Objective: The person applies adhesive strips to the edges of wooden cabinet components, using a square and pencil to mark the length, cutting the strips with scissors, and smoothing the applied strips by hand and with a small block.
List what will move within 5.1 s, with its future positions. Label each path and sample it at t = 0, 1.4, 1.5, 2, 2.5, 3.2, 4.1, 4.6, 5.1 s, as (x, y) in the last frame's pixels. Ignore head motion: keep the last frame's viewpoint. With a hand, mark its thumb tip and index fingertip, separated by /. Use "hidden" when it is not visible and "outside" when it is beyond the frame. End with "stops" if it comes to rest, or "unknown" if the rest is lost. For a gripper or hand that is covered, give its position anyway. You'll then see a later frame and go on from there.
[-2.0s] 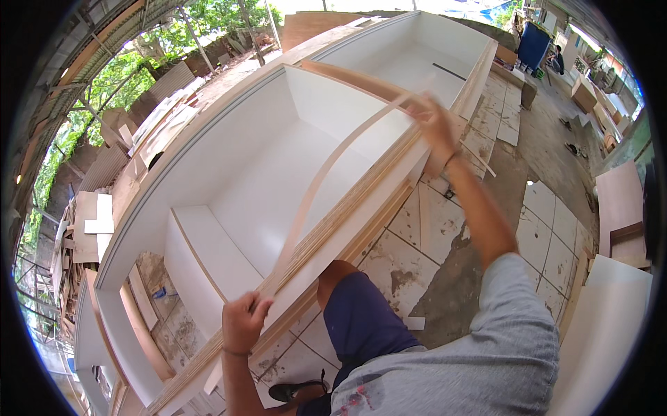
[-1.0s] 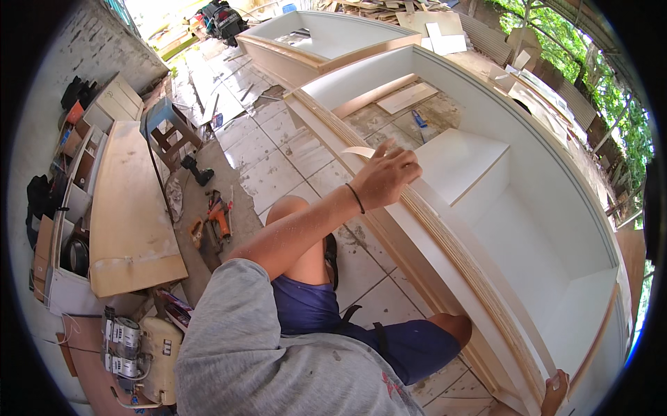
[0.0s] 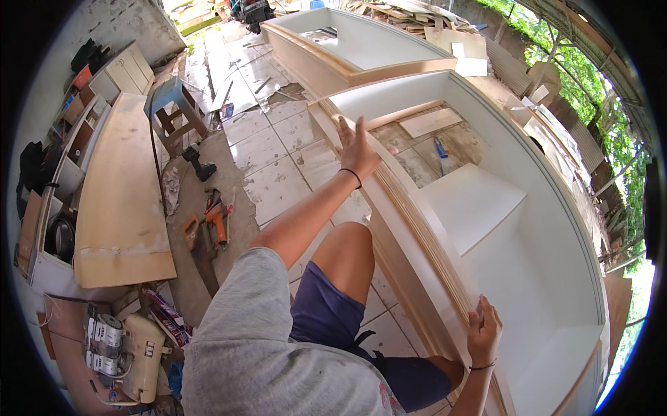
long light wood-grain edge banding strip: (438, 231) (405, 204) (408, 205) (409, 203) (408, 204) (407, 209) (411, 209) (410, 207) (409, 213)
left hand: (393, 151)/(362, 118) (352, 124)/(335, 116) (355, 125)/(338, 117) (356, 126)/(341, 117) (358, 127)/(343, 118) (354, 126)/(337, 118) (355, 128)/(341, 119) (353, 129)/(340, 119) (349, 127)/(336, 118)
right hand: (471, 310)/(482, 295) (449, 277)/(457, 263) (450, 279)/(458, 265) (455, 283)/(463, 270) (455, 285)/(463, 272) (446, 286)/(454, 270) (451, 293)/(460, 278) (450, 293)/(459, 278) (446, 289)/(455, 274)

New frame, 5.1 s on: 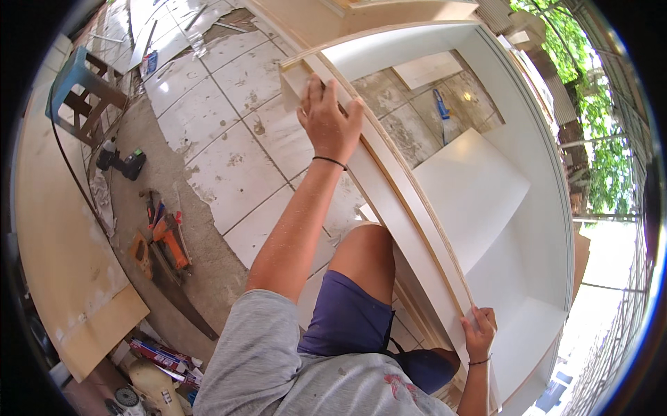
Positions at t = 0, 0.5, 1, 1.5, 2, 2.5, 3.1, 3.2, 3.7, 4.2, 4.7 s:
long light wood-grain edge banding strip: (448, 265) (452, 270) (451, 275) (446, 266) (451, 271) (452, 256) (452, 255) (452, 254) (453, 263) (448, 278) (443, 288)
left hand: (356, 101)/(333, 82) (358, 102)/(334, 83) (357, 103)/(333, 84) (347, 100)/(326, 82) (363, 104)/(337, 84) (378, 109)/(353, 86) (377, 110)/(354, 87) (378, 110)/(354, 87) (376, 110)/(353, 87) (348, 95)/(324, 77) (328, 75)/(303, 61)
right hand: (461, 321)/(472, 308) (460, 321)/(471, 308) (458, 320)/(471, 308) (459, 320)/(469, 307) (464, 323)/(473, 316) (478, 324)/(482, 318) (478, 324)/(482, 320) (479, 324)/(482, 320) (476, 327)/(480, 323) (459, 325)/(469, 313) (455, 320)/(459, 314)

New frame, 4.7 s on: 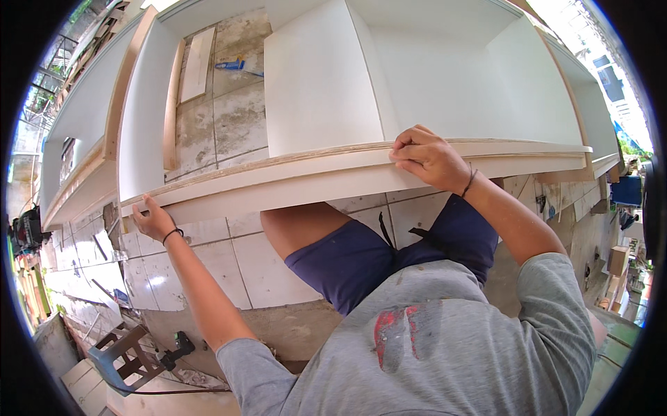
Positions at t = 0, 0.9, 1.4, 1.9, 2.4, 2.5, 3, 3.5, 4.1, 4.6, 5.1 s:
long light wood-grain edge banding strip: (360, 159) (429, 149) (432, 151) (443, 149) (445, 147) (447, 147) (470, 149) (478, 151) (508, 149) (506, 149) (527, 143)
left hand: (144, 194)/(134, 206) (360, 165)/(360, 147) (362, 167)/(361, 152) (352, 164)/(351, 150) (329, 170)/(329, 157) (324, 169)/(324, 156) (319, 172)/(322, 156) (350, 170)/(343, 149) (498, 154)/(498, 143) (497, 153)/(498, 145) (486, 150)/(489, 141)
right hand: (401, 164)/(394, 158) (372, 165)/(369, 162) (475, 159)/(472, 149) (490, 156)/(486, 145) (481, 155)/(478, 147) (487, 157)/(484, 147) (522, 158)/(520, 149) (522, 159)/(521, 153) (517, 157)/(515, 153) (539, 156)/(536, 148) (557, 153)/(556, 150)

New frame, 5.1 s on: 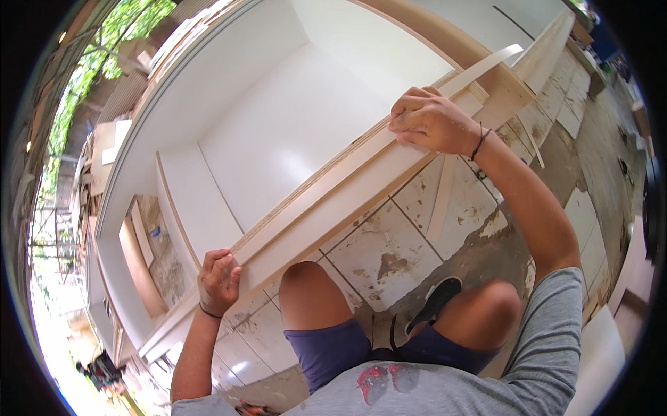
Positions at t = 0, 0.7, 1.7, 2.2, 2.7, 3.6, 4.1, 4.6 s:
long light wood-grain edge banding strip: (287, 211) (320, 189) (323, 178) (342, 164) (365, 149) (383, 137) stops
left hand: (238, 266)/(233, 257) (226, 269)/(224, 259) (448, 98)/(440, 96) (449, 99)/(445, 96) (452, 97)/(449, 93) stops
right hand: (403, 137)/(399, 133) (400, 142)/(396, 138) (452, 171)/(449, 155) unknown

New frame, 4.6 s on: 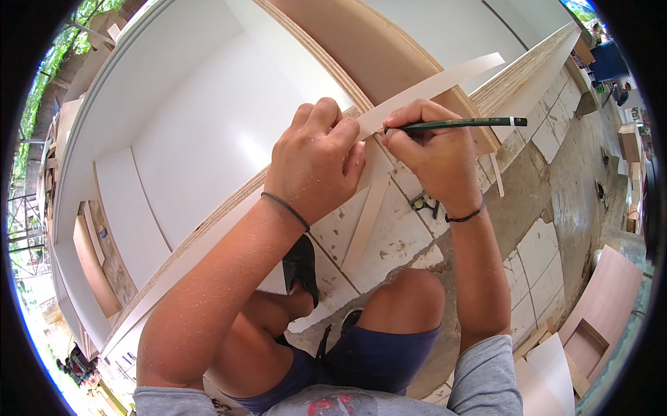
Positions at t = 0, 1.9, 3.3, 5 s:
long light wood-grain edge banding strip: (229, 220) (208, 233) (277, 270) (309, 389)
combination square with black head: (426, 204) (426, 204) (491, 239) (385, 266)
left hand: (353, 144)/(352, 138) (353, 131)/(342, 105) (404, 180)/(407, 148) (458, 347)/(448, 304)

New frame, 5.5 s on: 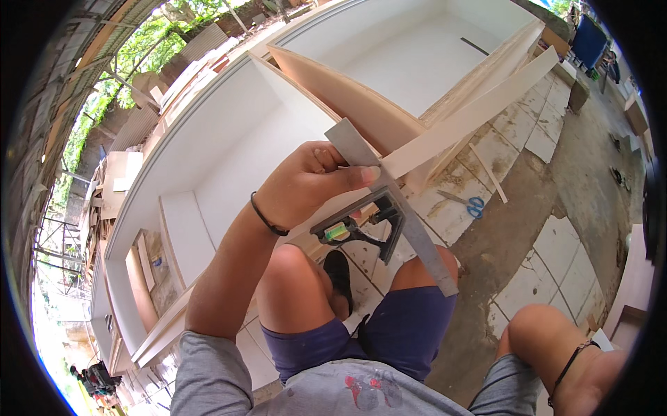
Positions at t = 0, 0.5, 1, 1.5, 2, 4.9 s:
long light wood-grain edge banding strip: (313, 220) (328, 212) (341, 208) (332, 210) (336, 208) (307, 227)
dark green pencil: hidden hidden (478, 255) (467, 249) (455, 243) hidden

